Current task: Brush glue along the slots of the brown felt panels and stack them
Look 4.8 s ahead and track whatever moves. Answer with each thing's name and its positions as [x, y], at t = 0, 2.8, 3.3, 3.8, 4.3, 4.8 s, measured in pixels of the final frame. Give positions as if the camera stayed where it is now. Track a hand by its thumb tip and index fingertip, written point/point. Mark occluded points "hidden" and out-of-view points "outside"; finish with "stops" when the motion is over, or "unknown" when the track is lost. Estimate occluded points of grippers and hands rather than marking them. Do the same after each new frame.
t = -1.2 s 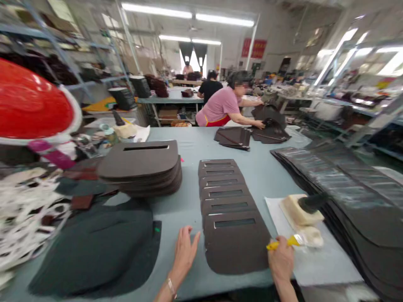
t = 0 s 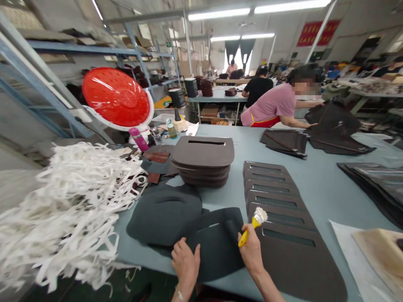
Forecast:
yellow-handled glue brush: [251, 228] hidden [174, 141] [214, 129] [232, 159] [206, 163]
dark green fabric piece: [213, 243] [167, 197] stops
left hand: [195, 241]/[185, 238] [203, 187]/[202, 179] [192, 165]/[190, 156] [192, 163]/[192, 156] [191, 159]/[191, 155] [175, 142]/[180, 145]

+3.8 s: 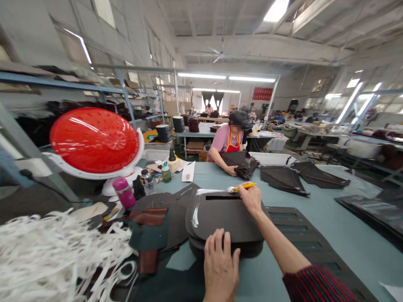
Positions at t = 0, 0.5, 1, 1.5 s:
yellow-handled glue brush: [244, 187] [301, 243] [271, 258] [221, 204]
left hand: [234, 248]/[229, 233] [235, 245]/[230, 233] [204, 216]/[207, 216] [217, 228]/[214, 222]
right hand: [241, 187]/[240, 189] [296, 236]/[296, 243] [264, 254]/[264, 256] [226, 202]/[224, 202]

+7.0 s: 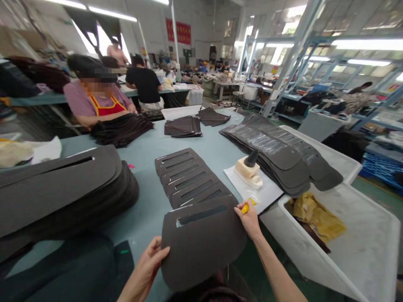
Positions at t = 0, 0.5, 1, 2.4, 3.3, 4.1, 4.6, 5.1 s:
yellow-handled glue brush: [247, 206] [243, 195] [241, 195] [240, 196] [240, 195] [236, 197] [232, 202] [234, 201]
brown slotted felt panel: [203, 239] [220, 230] stops
left hand: [171, 247]/[173, 241] [196, 244]/[185, 246] [196, 246]/[190, 235] [194, 247]/[189, 235] [194, 248]/[189, 236] [195, 241]/[191, 231] stops
right hand: [235, 208]/[242, 207] [238, 201]/[238, 200] [238, 200]/[236, 197] [236, 199]/[236, 197] [236, 200]/[236, 198] [234, 198]/[231, 196] [229, 201]/[228, 203] [234, 198]/[233, 201]

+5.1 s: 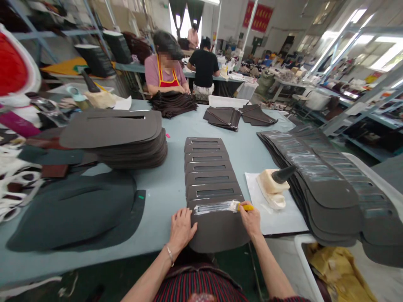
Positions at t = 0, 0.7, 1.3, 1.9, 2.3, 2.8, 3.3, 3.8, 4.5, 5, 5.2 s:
yellow-handled glue brush: [243, 207] [240, 200] [241, 192] [239, 188] [201, 193] [243, 189] [244, 190] [247, 198] [297, 207] [286, 212] [242, 191]
left hand: [194, 222]/[193, 212] [192, 218]/[192, 212] [192, 213]/[193, 209] [194, 208]/[195, 204] stops
right hand: [244, 204]/[242, 206] [240, 200]/[239, 200] [239, 192]/[238, 193] [236, 188]/[235, 190] [207, 190]/[206, 191] [242, 189]/[241, 190] [240, 189]/[238, 190] [248, 198]/[247, 199] [297, 204]/[294, 206] [285, 208]/[284, 209] [243, 190]/[243, 191]

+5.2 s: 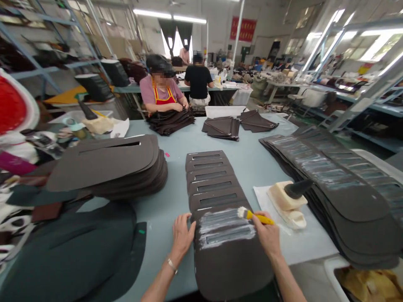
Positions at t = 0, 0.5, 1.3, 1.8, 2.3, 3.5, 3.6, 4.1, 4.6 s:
yellow-handled glue brush: [255, 216] [228, 195] [221, 198] [247, 199] [228, 197] [231, 179] stops
left hand: [193, 222]/[192, 216] [194, 215]/[195, 209] [194, 215]/[195, 210] [195, 220]/[198, 215] [193, 215]/[196, 213] [189, 195]/[193, 193] stops
right hand: [256, 216]/[256, 216] [227, 194]/[228, 195] [222, 198]/[221, 199] [249, 197]/[250, 199] [226, 196]/[227, 197] [232, 178]/[234, 179] [227, 178]/[229, 179] stops

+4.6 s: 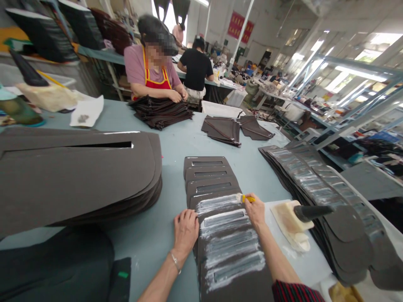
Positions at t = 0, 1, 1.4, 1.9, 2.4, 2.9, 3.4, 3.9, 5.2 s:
yellow-handled glue brush: [246, 199] [237, 189] [236, 203] [264, 216] [259, 222] [270, 231] [242, 266] [300, 258] [289, 222]
left hand: [196, 219]/[200, 216] [193, 210]/[197, 205] [192, 215]/[194, 210] [200, 239]/[204, 233] [201, 241]/[203, 234] [208, 264]/[211, 252] [210, 266]/[210, 254] [208, 266]/[206, 251] [196, 206]/[193, 203]
right hand: [245, 197]/[244, 198] [236, 188]/[236, 188] [236, 202]/[234, 202] [262, 214]/[261, 216] [260, 223]/[258, 222] [266, 230]/[264, 230] [251, 268]/[247, 266] [304, 258]/[300, 257] [294, 222]/[290, 222]

